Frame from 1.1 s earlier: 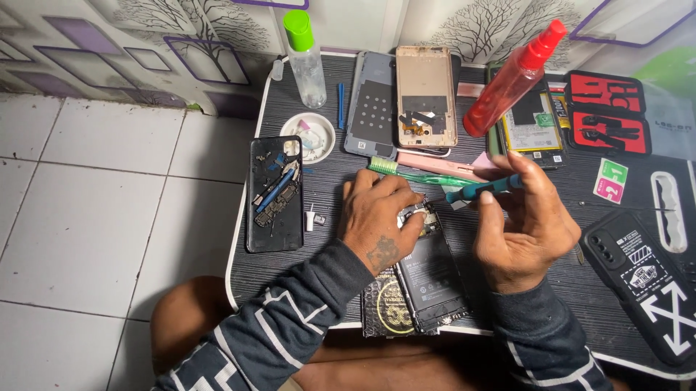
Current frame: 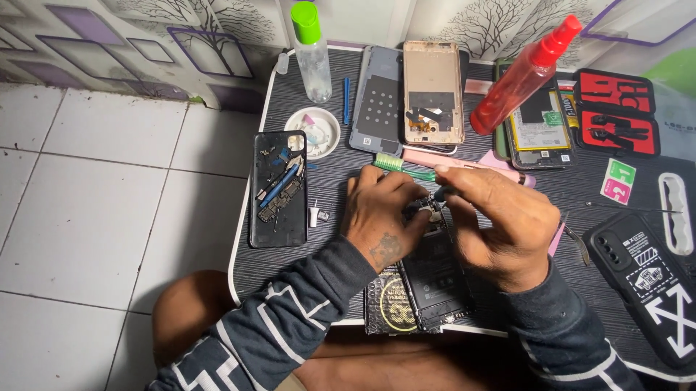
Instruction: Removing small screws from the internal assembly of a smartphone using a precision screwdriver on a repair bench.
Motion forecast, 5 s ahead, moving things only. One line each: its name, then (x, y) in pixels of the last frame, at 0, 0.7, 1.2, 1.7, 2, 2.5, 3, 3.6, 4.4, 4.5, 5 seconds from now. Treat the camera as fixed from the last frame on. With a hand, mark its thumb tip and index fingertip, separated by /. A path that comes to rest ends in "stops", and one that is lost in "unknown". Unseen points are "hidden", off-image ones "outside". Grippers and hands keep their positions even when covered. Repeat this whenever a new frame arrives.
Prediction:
blue precision screwdriver: (440, 197) (447, 199) (521, 177) (504, 179) (510, 178) (480, 200) (509, 184) (501, 187) (508, 192) stops
right hand: (461, 189)/(445, 174) (462, 193)/(458, 181) (542, 159)/(591, 119) (524, 163)/(564, 119) (533, 161)/(568, 118) (479, 171)/(473, 137) (537, 159)/(558, 123) (524, 172)/(550, 129) (532, 179)/(554, 141) stops

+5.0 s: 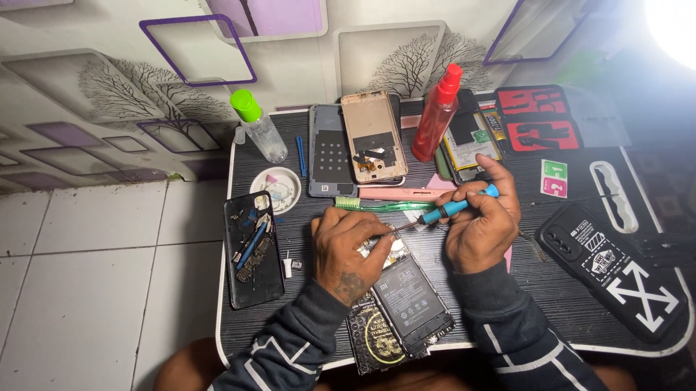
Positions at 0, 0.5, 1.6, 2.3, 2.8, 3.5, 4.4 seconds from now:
blue precision screwdriver: (452, 207) (470, 234) (452, 254) (443, 262) (427, 270) (409, 268) (463, 230)
right hand: (469, 196)/(480, 156) (486, 238)/(494, 218) (468, 261)/(465, 248) (456, 276)/(447, 264) (440, 286)/(428, 259) (409, 289)/(399, 276) (459, 229)/(447, 226)

